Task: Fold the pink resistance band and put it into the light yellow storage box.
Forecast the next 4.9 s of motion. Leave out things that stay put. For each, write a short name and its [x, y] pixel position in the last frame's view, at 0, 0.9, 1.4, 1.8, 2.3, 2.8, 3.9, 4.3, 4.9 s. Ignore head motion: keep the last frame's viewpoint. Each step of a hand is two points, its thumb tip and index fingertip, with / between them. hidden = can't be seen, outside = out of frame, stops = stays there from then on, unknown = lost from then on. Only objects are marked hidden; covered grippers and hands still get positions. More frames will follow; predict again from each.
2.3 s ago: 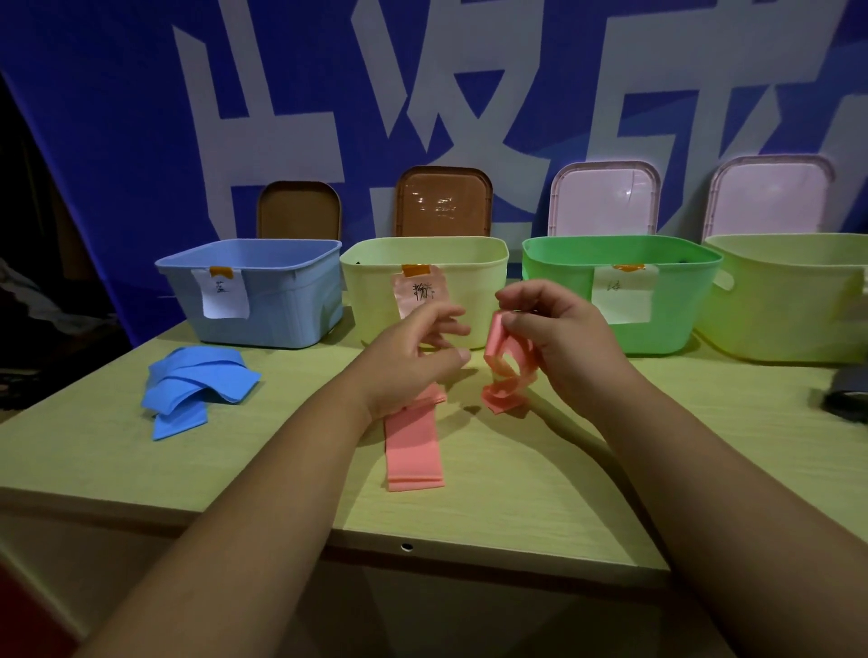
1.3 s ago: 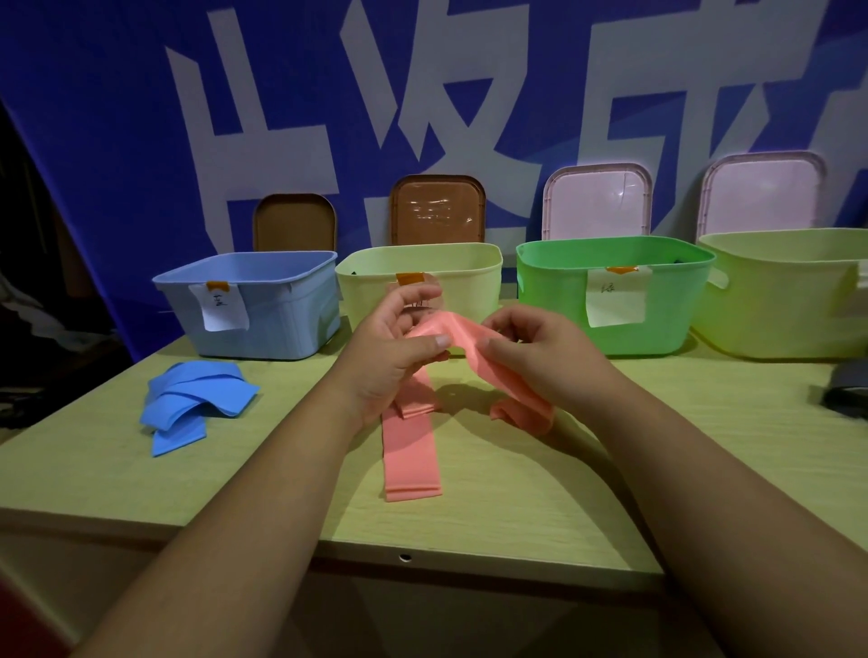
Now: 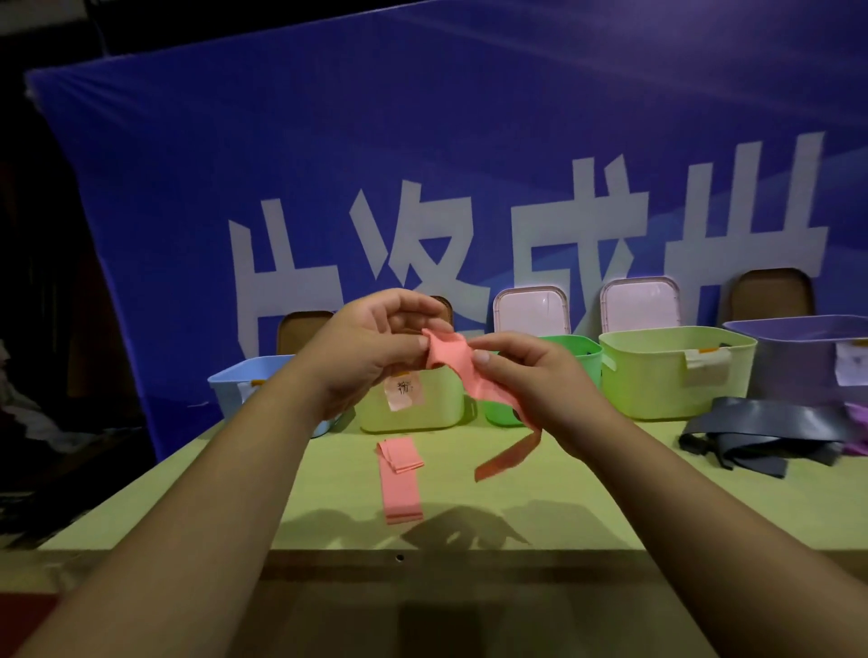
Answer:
pink resistance band: [481, 384] [437, 444] [425, 468] [416, 465] [444, 451] [398, 516] [434, 538] [372, 493] [357, 452]
left hand: [423, 350]/[440, 317] [456, 395]/[454, 360] [446, 383]/[436, 361] [436, 399]/[438, 370] [416, 404]/[405, 404] [368, 513]/[342, 527] [377, 429]/[381, 429] [366, 382]/[376, 384] [373, 343]/[384, 348]
right hand: [476, 357]/[465, 345] [467, 411]/[459, 394] [454, 402]/[456, 405] [436, 405]/[445, 400] [473, 408]/[460, 403] [455, 481]/[453, 496] [407, 462]/[400, 473] [394, 494]/[415, 487] [363, 419]/[350, 406]

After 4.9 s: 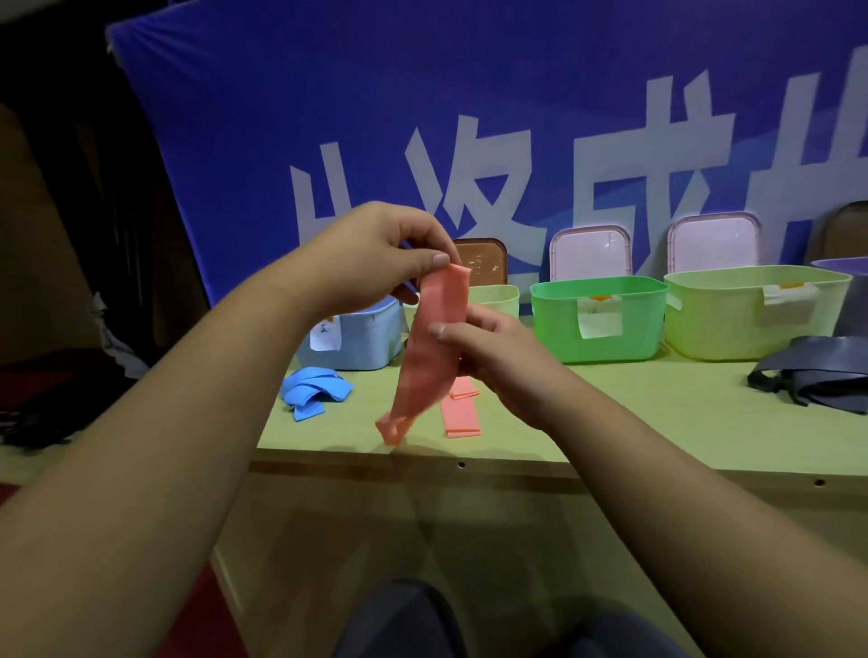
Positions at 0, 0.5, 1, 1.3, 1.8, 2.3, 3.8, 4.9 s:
pink resistance band: [430, 355] [428, 319] [416, 345] [468, 421] [484, 424] [485, 416] [485, 388] [494, 350]
stack of flat pink resistance bands: [460, 410] [460, 410] [460, 410] [460, 410] [460, 410] [454, 380] [455, 312] [476, 263]
left hand: [446, 254]/[457, 258] [427, 219]/[442, 224] [387, 234]/[402, 242] [433, 286]/[443, 288] [468, 321]/[478, 322] [471, 385]/[468, 376] [452, 288]/[456, 293] [461, 229]/[469, 241]
right hand: [435, 328]/[421, 318] [404, 319]/[393, 304] [406, 369]/[396, 387] [449, 401]/[439, 419] [475, 349]/[471, 346] [481, 353]/[470, 345] [473, 301]/[468, 301] [479, 250]/[471, 265]

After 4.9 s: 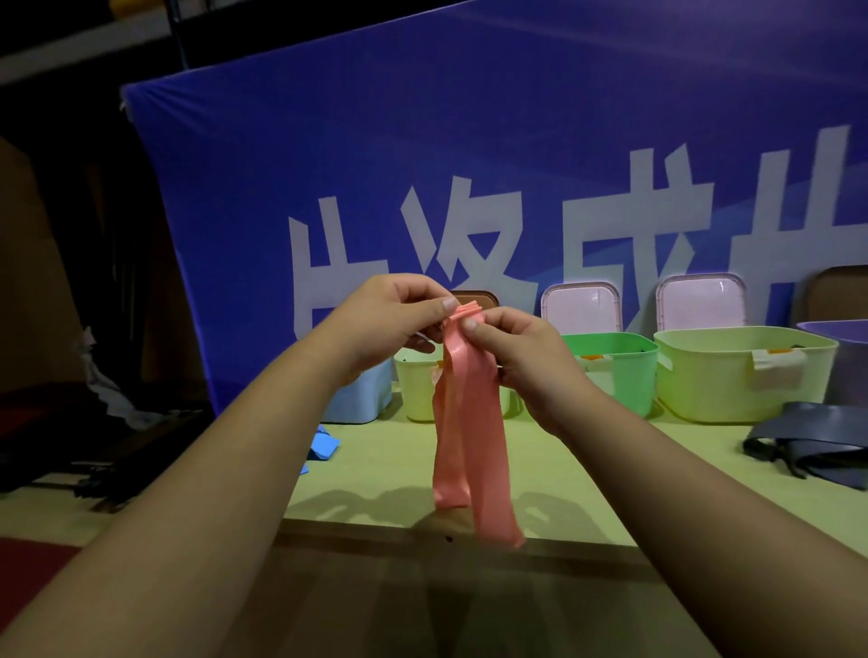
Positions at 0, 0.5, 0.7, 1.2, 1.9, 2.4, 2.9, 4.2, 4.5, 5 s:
pink resistance band: [483, 423] [470, 405] [462, 398] [447, 370] [424, 367] [415, 379] [448, 429] [458, 484] stops
stack of flat pink resistance bands: [449, 421] [450, 414] [439, 403] [420, 383] [401, 376] [394, 388] [431, 434] [443, 470] stops
left hand: [450, 299]/[458, 311] [456, 296]/[461, 289] [450, 268]/[457, 263] [431, 237]/[440, 234] [408, 250]/[411, 245] [398, 266]/[402, 260] [424, 320]/[430, 318] [446, 389]/[452, 389] [444, 396]/[451, 392] [445, 398]/[450, 390]
right hand: [469, 320]/[461, 333] [468, 297]/[470, 319] [471, 280]/[481, 311] [432, 307]/[424, 303] [396, 368]/[403, 358] [394, 389]/[396, 379] [429, 429]/[426, 422] [458, 403]/[455, 395] [460, 396]/[456, 398] [459, 395]/[456, 397]

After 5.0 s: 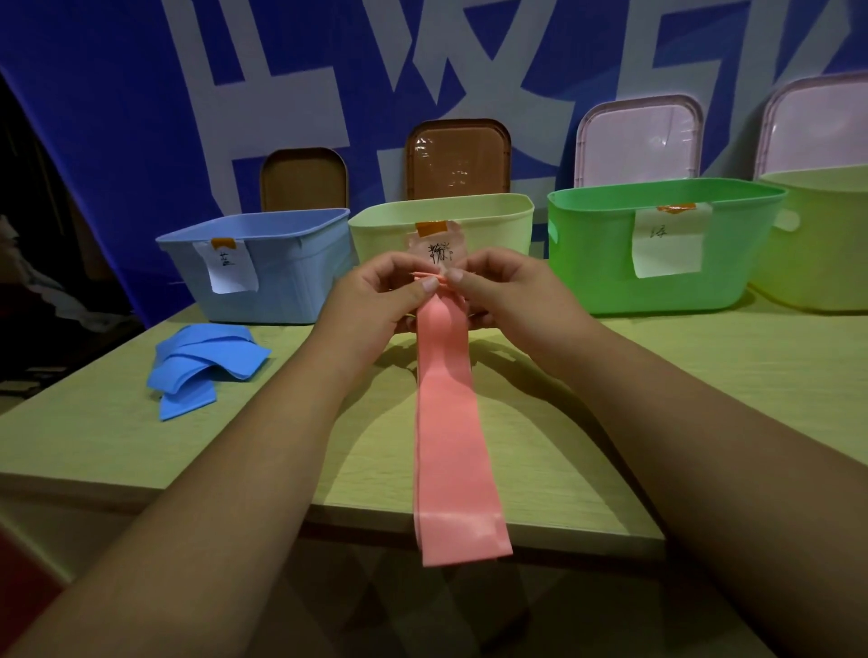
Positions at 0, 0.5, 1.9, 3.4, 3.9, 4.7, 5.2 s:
pink resistance band: [452, 418] [451, 422] [453, 418] [457, 407] [454, 401] [462, 380] [459, 374]
stack of flat pink resistance bands: [429, 421] [430, 425] [430, 421] [435, 412] [434, 407] [444, 387] [443, 381]
left hand: [430, 282]/[438, 269] [436, 289]/[439, 276] [433, 291]/[438, 274] [442, 294]/[445, 288] [444, 294]/[445, 284] [454, 313]/[438, 298] [446, 308]/[436, 297]
right hand: [453, 276]/[449, 280] [451, 275]/[448, 283] [451, 277]/[442, 288] [456, 289]/[452, 276] [454, 298]/[454, 280] [462, 277]/[464, 275] [459, 279]/[465, 271]

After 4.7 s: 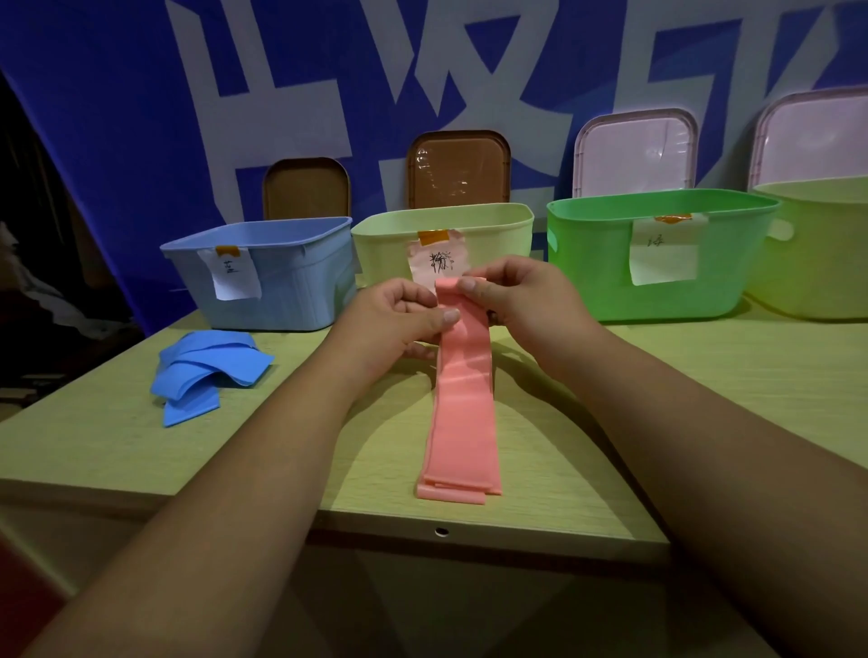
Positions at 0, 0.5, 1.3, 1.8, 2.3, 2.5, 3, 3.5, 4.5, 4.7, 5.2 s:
pink resistance band: [464, 387] [461, 381] [473, 362] [464, 358] [466, 355] [467, 353] [469, 350] [478, 344] [473, 354] [471, 355] [466, 353]
stack of flat pink resistance bands: [446, 393] [444, 387] [459, 372] [453, 368] [454, 364] [454, 362] [460, 363] [471, 358] [465, 359] stops
left hand: [456, 320]/[440, 305] [448, 315]/[438, 304] [461, 330]/[455, 319] [448, 306]/[445, 311] [462, 338]/[447, 317] [466, 330]/[448, 312] [471, 355]/[452, 325] [478, 376]/[476, 367] [450, 273]/[443, 268] [449, 267]/[456, 262] [444, 278]/[445, 254]
right hand: [463, 284]/[466, 283] [460, 287]/[467, 279] [472, 276]/[479, 269] [470, 270]/[483, 268] [476, 268]/[487, 262] [476, 265]/[488, 259] [479, 264]/[492, 259] [472, 268]/[488, 266] [471, 270]/[481, 266] [472, 274]/[475, 266] [470, 270]/[468, 262]

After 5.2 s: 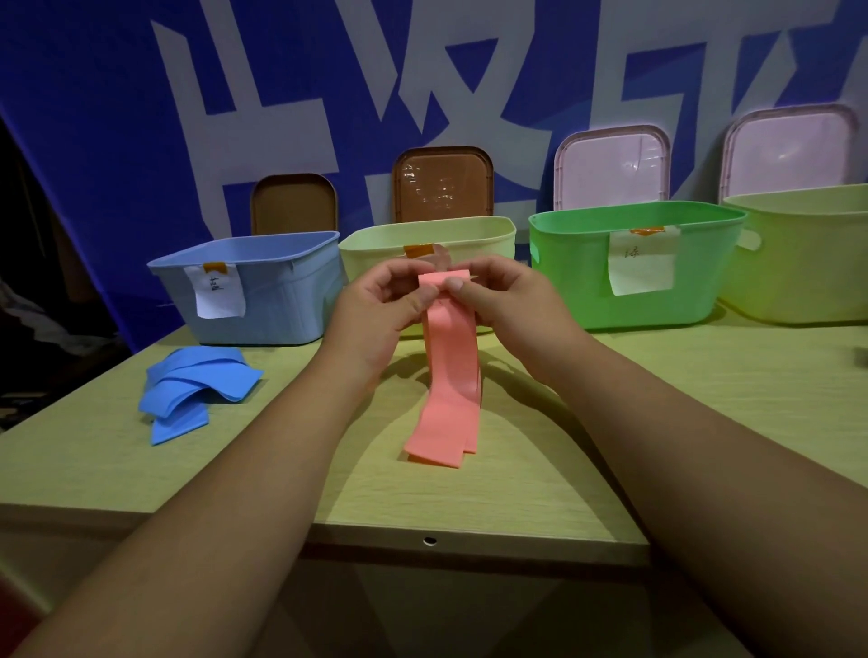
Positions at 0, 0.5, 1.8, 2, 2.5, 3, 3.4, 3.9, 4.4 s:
pink resistance band: [452, 364] [449, 366] [439, 352] [441, 351] [438, 343] [440, 342] [442, 337] [443, 328] [443, 324]
stack of flat pink resistance bands: [448, 368] [445, 370] [433, 354] [433, 354] [430, 346] [430, 343] [433, 338] [438, 330] [439, 326]
left hand: [429, 291]/[430, 268] [433, 296]/[435, 275] [432, 296]/[427, 280] [430, 291]/[434, 292] [432, 307]/[428, 279] [434, 306]/[432, 287] [436, 317]/[430, 285] [435, 304]/[433, 290] [436, 306]/[435, 293]
right hand: [454, 283]/[452, 275] [447, 286]/[449, 276] [453, 289]/[451, 292] [451, 296]/[449, 290] [452, 294]/[449, 287] [457, 316]/[451, 289] [454, 292]/[450, 289] [454, 304]/[453, 284] [454, 305]/[452, 281]

